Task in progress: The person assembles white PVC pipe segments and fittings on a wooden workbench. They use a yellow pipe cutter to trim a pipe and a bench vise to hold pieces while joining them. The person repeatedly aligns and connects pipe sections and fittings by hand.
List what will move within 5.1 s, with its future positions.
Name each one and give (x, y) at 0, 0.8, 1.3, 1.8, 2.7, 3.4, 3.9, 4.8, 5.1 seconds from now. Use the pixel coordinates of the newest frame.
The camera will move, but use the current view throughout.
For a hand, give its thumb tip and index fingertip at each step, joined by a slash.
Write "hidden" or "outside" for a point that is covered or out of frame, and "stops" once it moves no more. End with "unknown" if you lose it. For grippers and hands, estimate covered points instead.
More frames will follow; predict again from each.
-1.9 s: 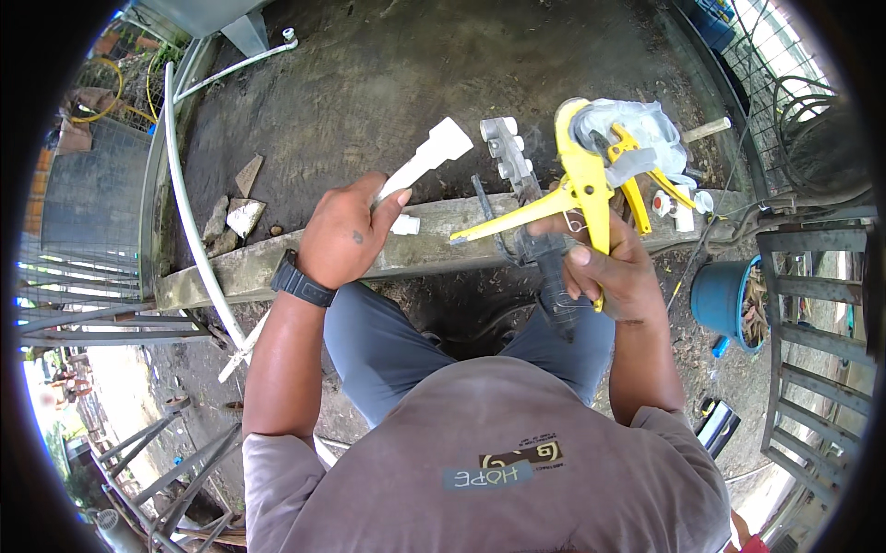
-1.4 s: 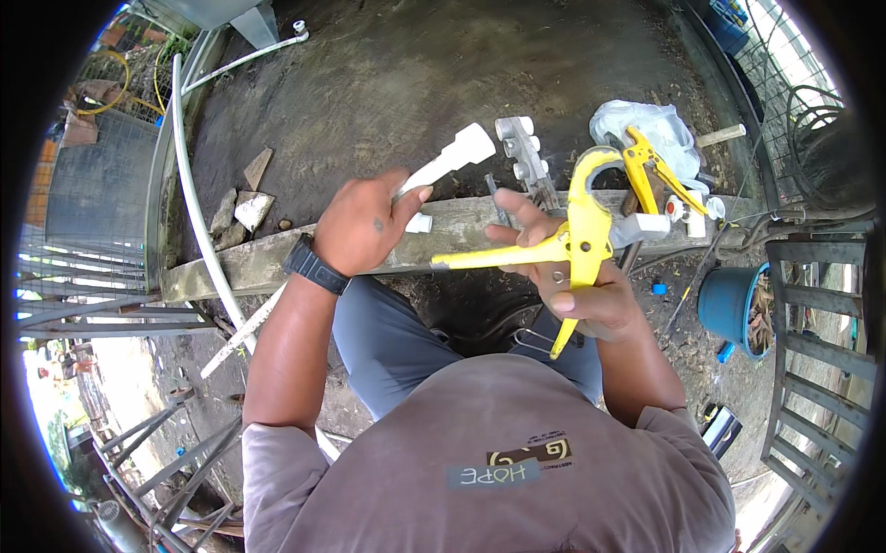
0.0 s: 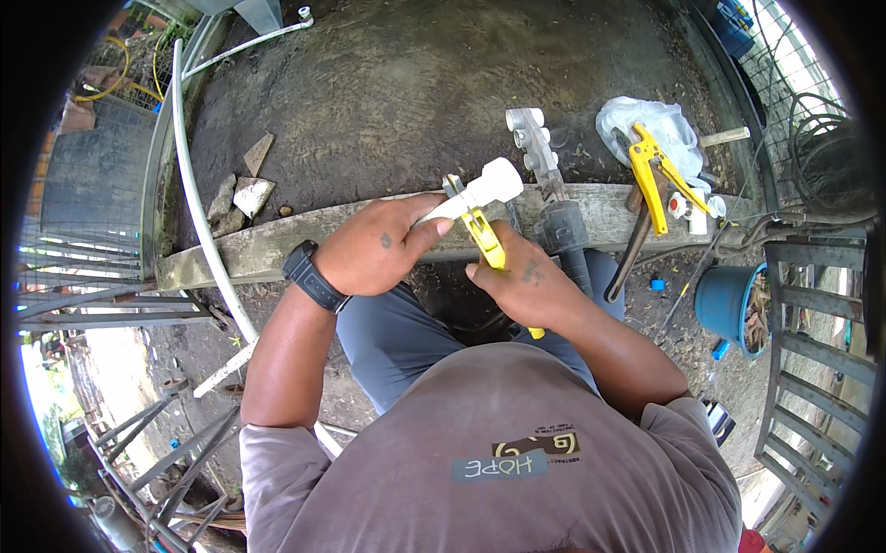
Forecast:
yellow pipe cutter: (480, 232) (477, 231) (476, 231) (477, 240) (455, 239) (463, 213) (454, 221) (471, 247) (476, 248)
scuffed white pipe: (426, 217) (424, 218) (416, 223) (424, 217) (388, 219) (377, 211) (375, 218) (416, 236) (423, 235)
white threaded pipe fitting: (497, 182) (493, 181) (489, 179) (486, 180) (455, 173) (468, 153) (456, 165) (474, 205) (481, 205)
left hand: (447, 222)/(447, 212) (445, 223)/(445, 215) (453, 231)/(435, 209) (469, 218)/(436, 183) (432, 225)/(405, 185) (403, 217)/(406, 195) (400, 227)/(401, 207) (428, 245)/(426, 233) (435, 245)/(432, 234)
right hand: (474, 268)/(489, 244) (475, 267)/(490, 246) (482, 263)/(491, 247) (479, 263)/(488, 244) (464, 289)/(474, 242) (480, 278)/(480, 244) (475, 281)/(476, 258) (466, 290)/(478, 282) (475, 294)/(482, 290)

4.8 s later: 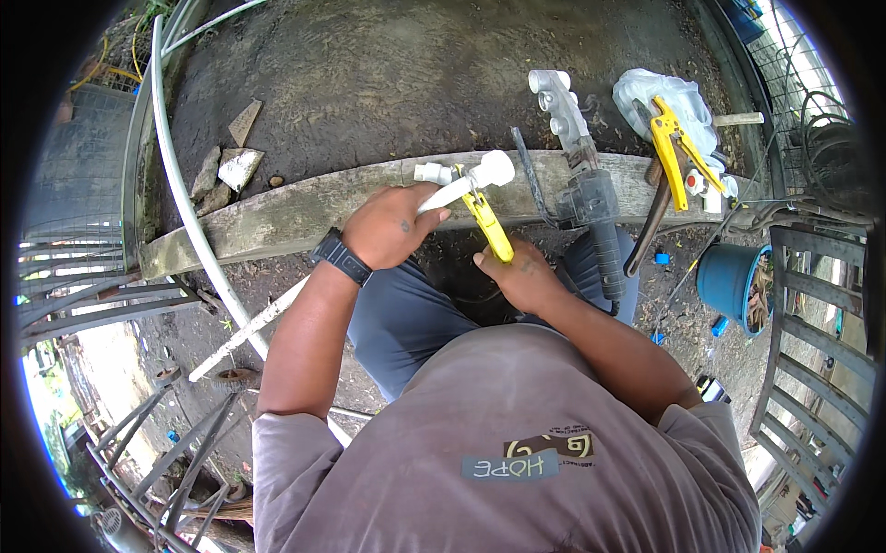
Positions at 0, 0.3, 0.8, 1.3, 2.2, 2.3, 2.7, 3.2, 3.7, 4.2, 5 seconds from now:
scuffed white pipe: (428, 203) (436, 202) (437, 206) (439, 209) (438, 209) (434, 209) (320, 273) (332, 263) (330, 267) (413, 214) (419, 218)
left hand: (442, 213)/(439, 200) (450, 214)/(444, 201) (446, 219)/(442, 205) (451, 221)/(435, 209) (448, 220)/(436, 199) (448, 220)/(437, 201) (452, 207)/(434, 191) (422, 215)/(402, 207) (417, 219)/(398, 214) (422, 224)/(396, 225) (438, 237)/(412, 237)
right hand: (480, 262)/(490, 253) (487, 266)/(494, 261) (486, 266)/(497, 267) (486, 260)/(499, 261) (486, 261)/(497, 227) (487, 257)/(499, 231) (485, 239)/(505, 243) (483, 239)/(503, 245) (480, 245)/(498, 251) stops

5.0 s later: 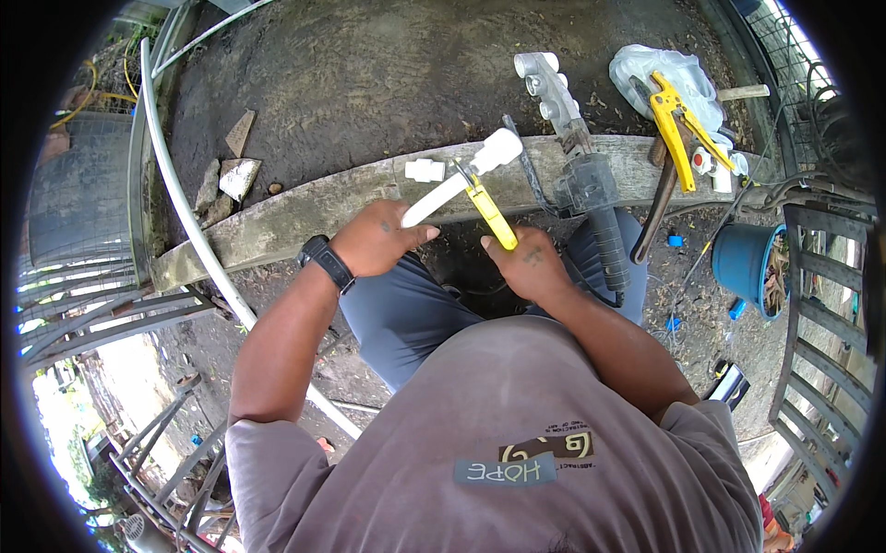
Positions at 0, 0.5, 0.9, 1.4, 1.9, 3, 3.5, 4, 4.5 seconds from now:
yellow pipe cutter: (486, 206) (478, 216) (719, 24) (790, 130) (747, 105) hidden (735, 127) stops
scuffed white pipe: (413, 216) (378, 162) (368, 31) outside (677, 40) (710, 55) stops
white threaded pipe fitting: (500, 149) (580, 74) (580, 74) (580, 74) (580, 74) (629, 22) (509, 168) (477, 149) (521, 185)
white pipe adapter fitting: (425, 170) (425, 170) (425, 170) (425, 170) (425, 170) (439, 145) (479, 145) (499, 179) (479, 167)
left hand: (435, 233)/(410, 235) (400, 178)/(367, 183) (507, 86)/(504, 69) (540, 98)/(569, 33) (408, 217)/(397, 178) (449, 162)/(434, 138) (487, 181)/(493, 127) (489, 165)/(479, 135) (489, 178)/(496, 154)
right hand: (484, 241)/(501, 245) (479, 281)/(480, 259) (607, 92)/(636, 87) (712, 112)/(701, 106) (719, 113)/(735, 118) (643, 33)/(643, 17) (524, 138)/(521, 127) (495, 201)/(500, 143) (519, 216)/(535, 163)

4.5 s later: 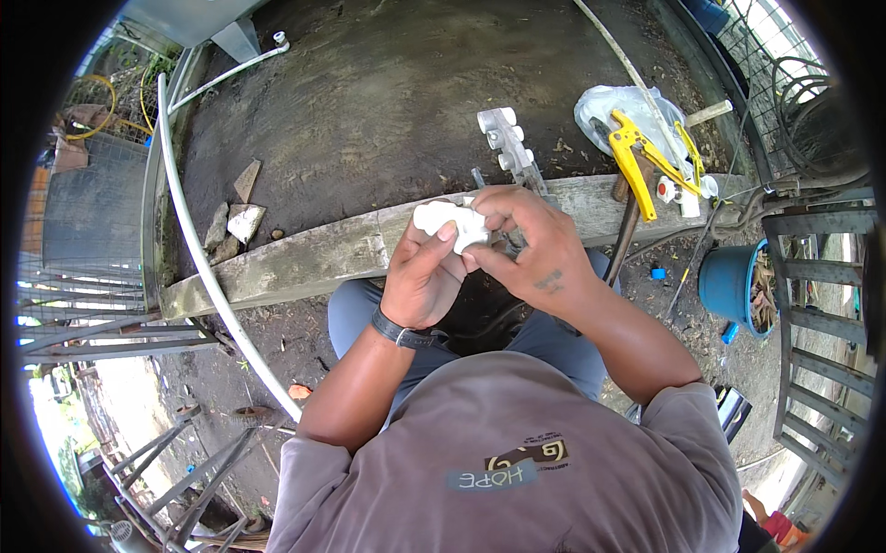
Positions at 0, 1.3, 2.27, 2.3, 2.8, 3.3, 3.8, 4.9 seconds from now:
white threaded pipe fitting: (469, 229) (475, 233) (554, 155) (552, 157) (551, 150) (547, 153) stops
white pipe adapter fitting: (436, 217) (471, 273) (454, 201) (454, 199) (472, 172) stops
left hand: (445, 226)/(453, 205) (485, 251)/(492, 225) (446, 198)/(437, 191) (449, 194)/(440, 187) (461, 173)/(453, 163) (465, 172)/(457, 167) stops
right hand: (474, 257)/(482, 210) (496, 266)/(459, 212) (563, 154)/(557, 144) (562, 154)/(556, 145) (557, 151)/(552, 141) (553, 156)/(548, 141) stops

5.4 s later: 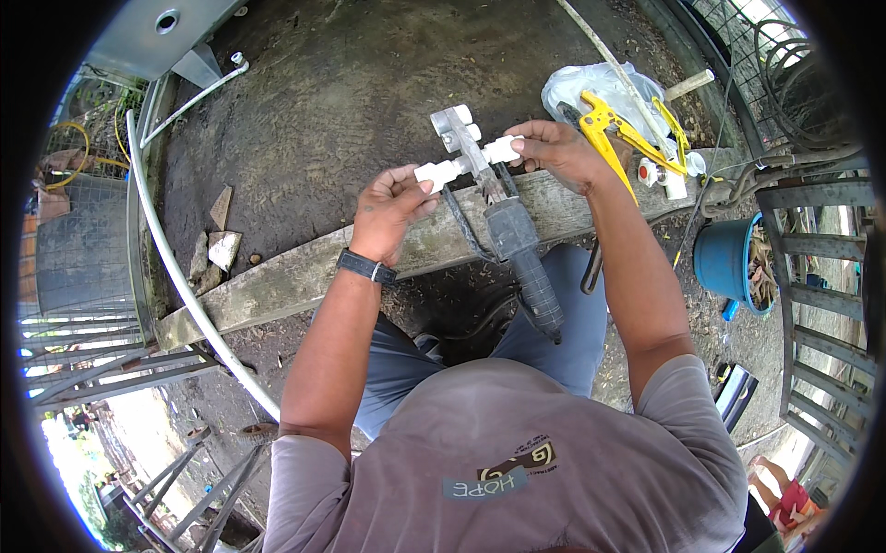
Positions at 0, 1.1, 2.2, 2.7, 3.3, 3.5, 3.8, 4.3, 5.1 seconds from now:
right hand: (511, 144)/(505, 140) (505, 141)/(502, 144) (504, 148)/(501, 145) (500, 145)/(501, 152) (502, 154)/(495, 146) (500, 150)/(497, 148) (497, 145)/(501, 157) (505, 163)/(494, 141) (496, 146)/(502, 159)

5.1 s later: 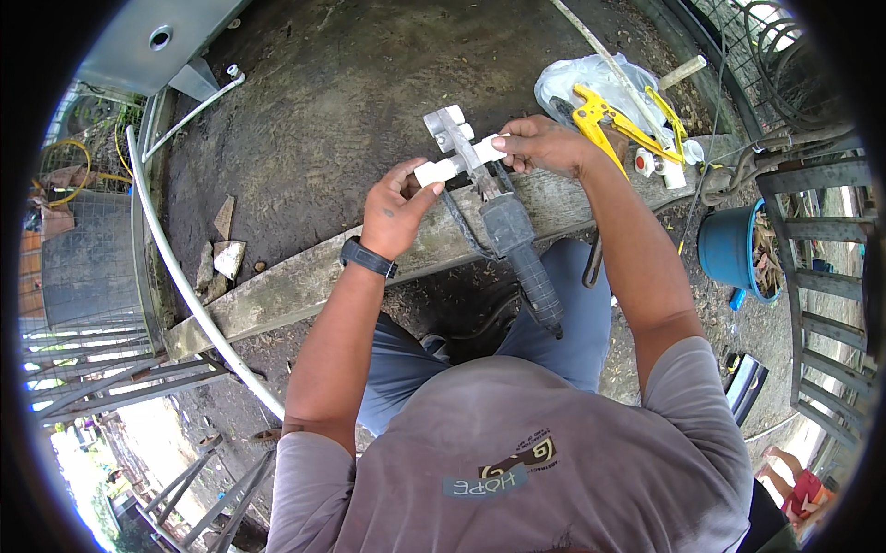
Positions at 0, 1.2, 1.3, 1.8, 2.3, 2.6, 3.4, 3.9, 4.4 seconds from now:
left hand: (438, 186)/(425, 165) (425, 172)/(428, 174) (423, 171)/(426, 176) (434, 189)/(422, 163) (428, 174)/(428, 169) (433, 178)/(427, 167) (436, 179)/(432, 174) (440, 190)/(424, 163) (428, 176)/(425, 173)
right hand: (489, 145)/(497, 156) (494, 160)/(486, 144) (494, 160)/(484, 142) (487, 148)/(490, 153) (491, 154)/(486, 147) (491, 160)/(486, 150) (492, 158)/(486, 145) (489, 144)/(496, 154) (491, 147)/(491, 149)

